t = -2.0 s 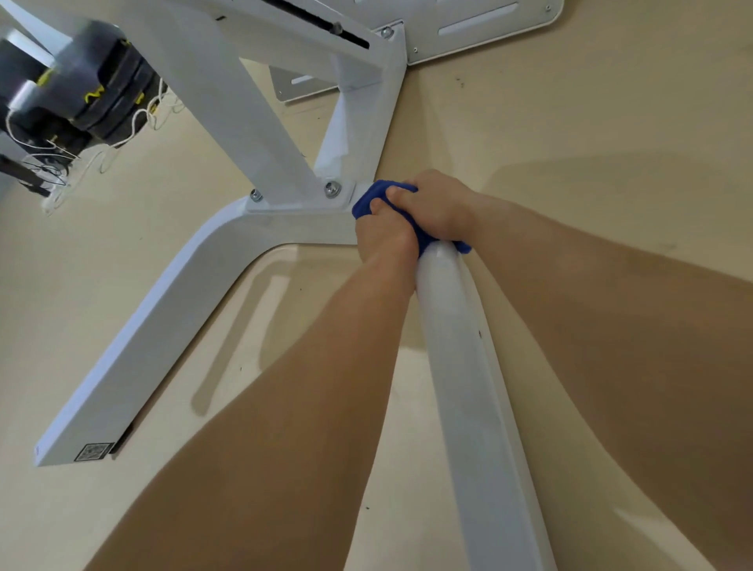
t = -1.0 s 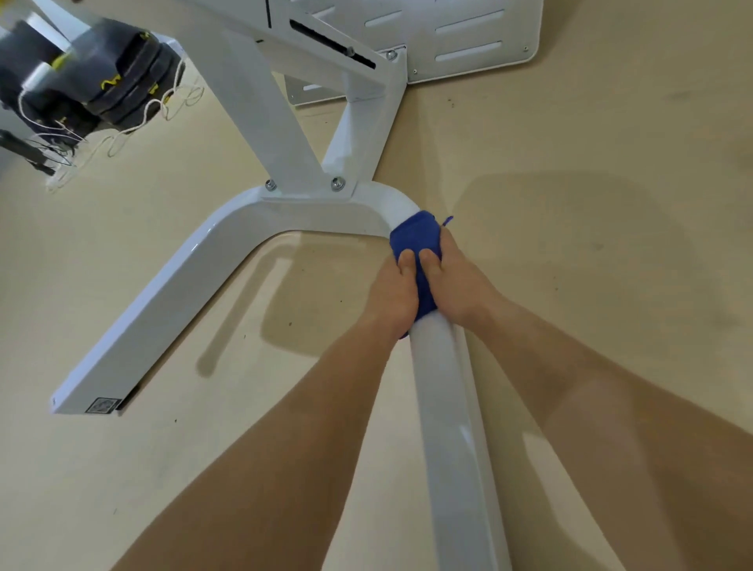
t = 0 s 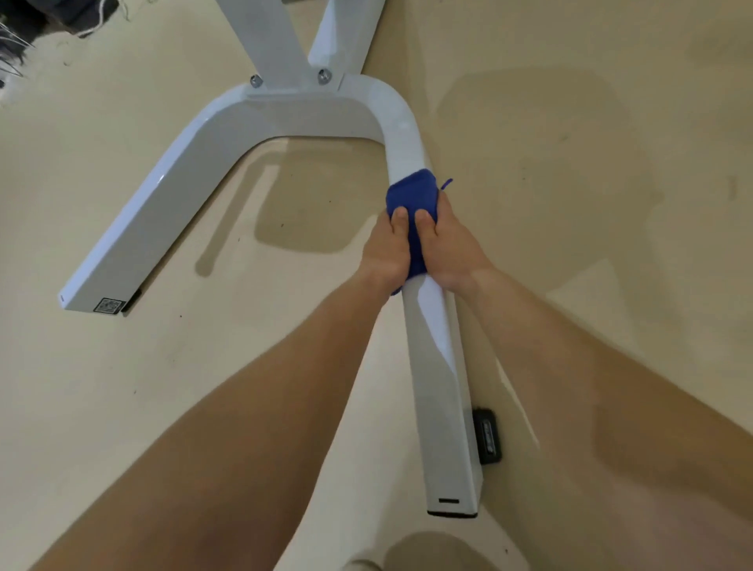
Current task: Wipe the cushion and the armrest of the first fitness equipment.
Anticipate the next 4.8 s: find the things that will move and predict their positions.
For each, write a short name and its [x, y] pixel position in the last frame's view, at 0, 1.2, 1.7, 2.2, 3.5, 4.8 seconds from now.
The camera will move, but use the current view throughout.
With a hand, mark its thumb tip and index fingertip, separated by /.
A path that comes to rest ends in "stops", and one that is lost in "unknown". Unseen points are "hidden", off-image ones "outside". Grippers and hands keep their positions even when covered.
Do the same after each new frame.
blue cleaning cloth: [413, 210] [423, 306] [438, 430] [707, 388] hidden hidden
left hand: [398, 207]/[410, 220] [406, 308]/[421, 308] [421, 406]/[415, 422] [522, 364]/[481, 332] unknown
right hand: [420, 211]/[420, 197] [431, 314]/[442, 288] [460, 420]/[467, 430] [719, 427]/[716, 454] unknown

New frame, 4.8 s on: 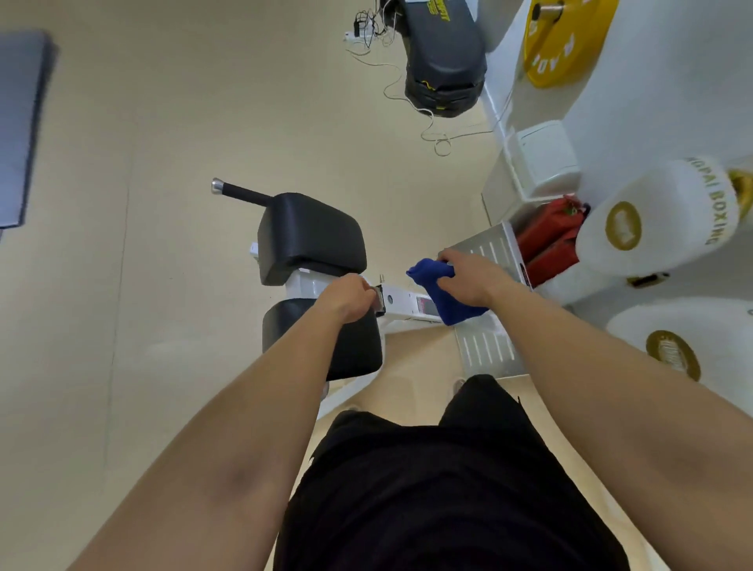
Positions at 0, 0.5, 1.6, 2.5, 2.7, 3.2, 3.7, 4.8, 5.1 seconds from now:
blue cleaning cloth: [440, 290] [530, 298] [445, 354] [383, 351] [384, 349] [382, 350] [381, 358] [382, 339] [382, 350]
left hand: [369, 294]/[369, 303] [486, 309]/[480, 319] [436, 370]/[416, 352] [369, 348]/[357, 346] [380, 352]/[374, 350] [379, 354]/[376, 346] [373, 358]/[374, 361] [374, 333]/[379, 336] [377, 350]/[381, 352]
right hand: [448, 278]/[441, 271] [530, 289]/[523, 278] [454, 358]/[452, 351] [395, 345]/[396, 337] [394, 349]/[393, 347] [387, 354]/[382, 357] [383, 360]/[386, 367] [385, 329]/[381, 331] [387, 349]/[383, 348]

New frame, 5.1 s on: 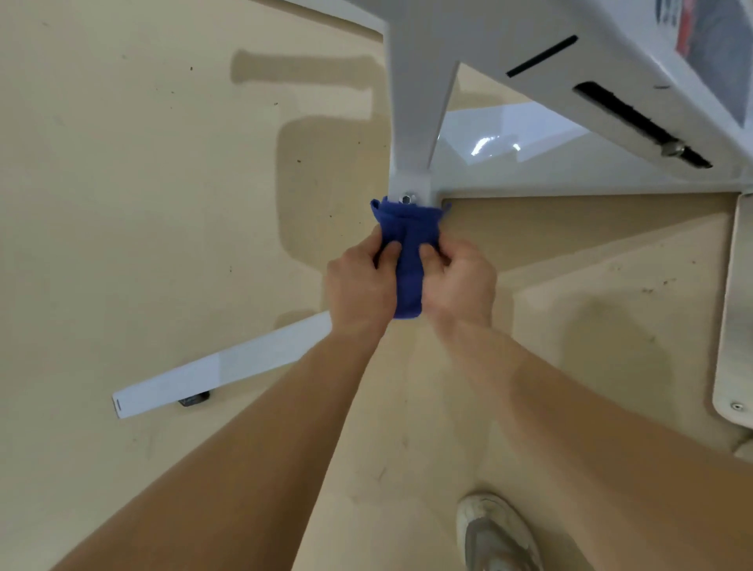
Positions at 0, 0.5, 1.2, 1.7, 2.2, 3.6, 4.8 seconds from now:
blue cleaning cloth: [408, 250] [401, 264] [404, 257] [405, 267] [400, 275] hidden outside
left hand: [387, 246]/[399, 256] [373, 254]/[379, 277] [382, 260]/[388, 228] [388, 288]/[373, 245] [378, 284]/[371, 264] unknown
right hand: [427, 249]/[416, 242] [413, 273]/[404, 253] [421, 262]/[404, 271] [421, 271]/[402, 281] [410, 277]/[405, 277] unknown

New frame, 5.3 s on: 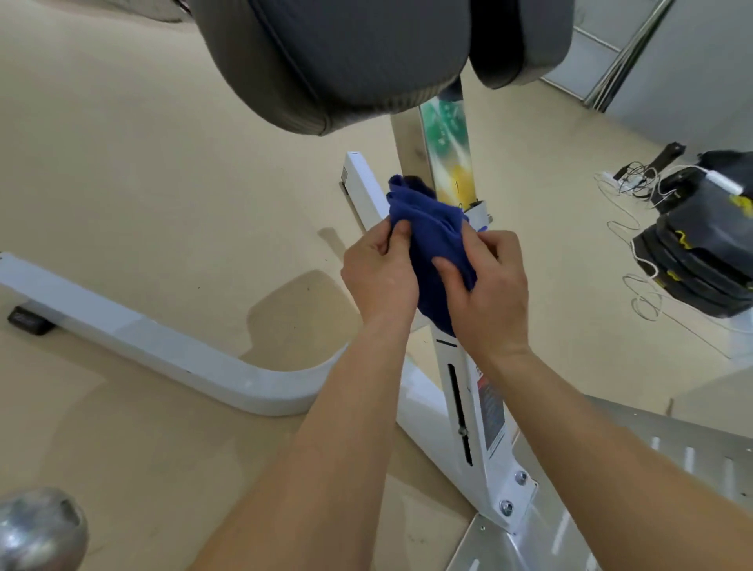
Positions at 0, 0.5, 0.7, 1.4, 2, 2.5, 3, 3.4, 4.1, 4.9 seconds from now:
blue cleaning cloth: [429, 243] [417, 165] [422, 181] [441, 280] [440, 299] [460, 404] [464, 418] [473, 468] [468, 483] [412, 400]
left hand: [400, 226]/[421, 229] [388, 123]/[398, 130] [400, 165]/[410, 169] [416, 264]/[430, 271] [418, 282]/[417, 289] [438, 385]/[438, 386] [441, 396]/[441, 398] [452, 448]/[452, 448] [451, 462]/[438, 458] [397, 399]/[396, 391]
right hand: [446, 255]/[465, 220] [422, 138]/[442, 138] [425, 179]/[445, 178] [448, 281]/[466, 276] [446, 302]/[468, 301] [466, 410]/[486, 409] [467, 421]/[489, 420] [477, 472]/[495, 467] [476, 487]/[499, 491] [410, 460]/[419, 428]

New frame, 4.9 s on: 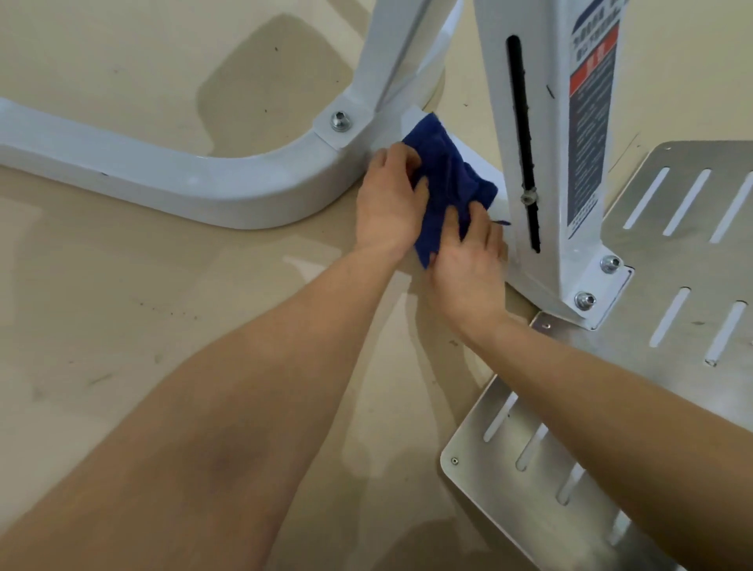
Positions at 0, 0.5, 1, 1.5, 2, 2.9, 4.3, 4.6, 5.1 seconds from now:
blue cleaning cloth: [444, 182] [422, 160] [412, 182] [392, 174] [482, 267] [571, 327] [540, 288] [536, 303] [338, 169]
left hand: [421, 183]/[418, 171] [405, 204]/[414, 161] [411, 215]/[391, 178] [396, 204]/[393, 178] [473, 255]/[477, 259] [563, 353]/[584, 324] [517, 256]/[506, 255] [518, 271]/[505, 269] [302, 153]/[296, 153]
right hand: [446, 263]/[457, 221] [442, 231]/[450, 187] [431, 232]/[428, 187] [417, 241]/[408, 191] [497, 332]/[500, 277] [587, 336]/[611, 352] [557, 275]/[574, 275] [560, 305]/[564, 305] [367, 176]/[376, 176]

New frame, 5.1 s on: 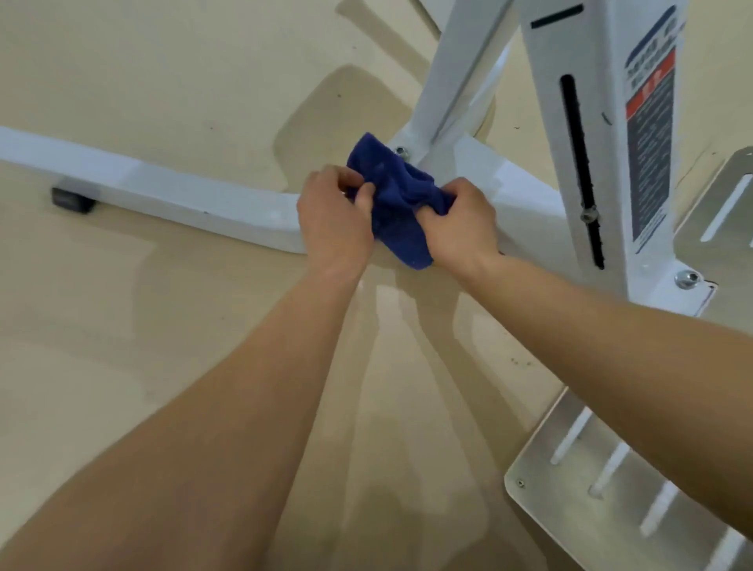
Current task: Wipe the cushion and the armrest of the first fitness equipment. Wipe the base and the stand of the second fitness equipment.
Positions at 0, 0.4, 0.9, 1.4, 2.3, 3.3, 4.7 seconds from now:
blue cleaning cloth: [398, 198] [401, 179] [396, 177] [390, 182] [392, 181] [431, 257] hidden
left hand: [366, 185]/[361, 186] [364, 187]/[365, 161] [362, 165]/[361, 169] [348, 166]/[359, 180] [369, 157]/[374, 175] [385, 240]/[379, 237] unknown
right hand: [424, 202]/[432, 202] [404, 195]/[431, 198] [377, 201]/[409, 187] [384, 209]/[407, 183] [380, 214]/[394, 188] [431, 226]/[434, 211] unknown

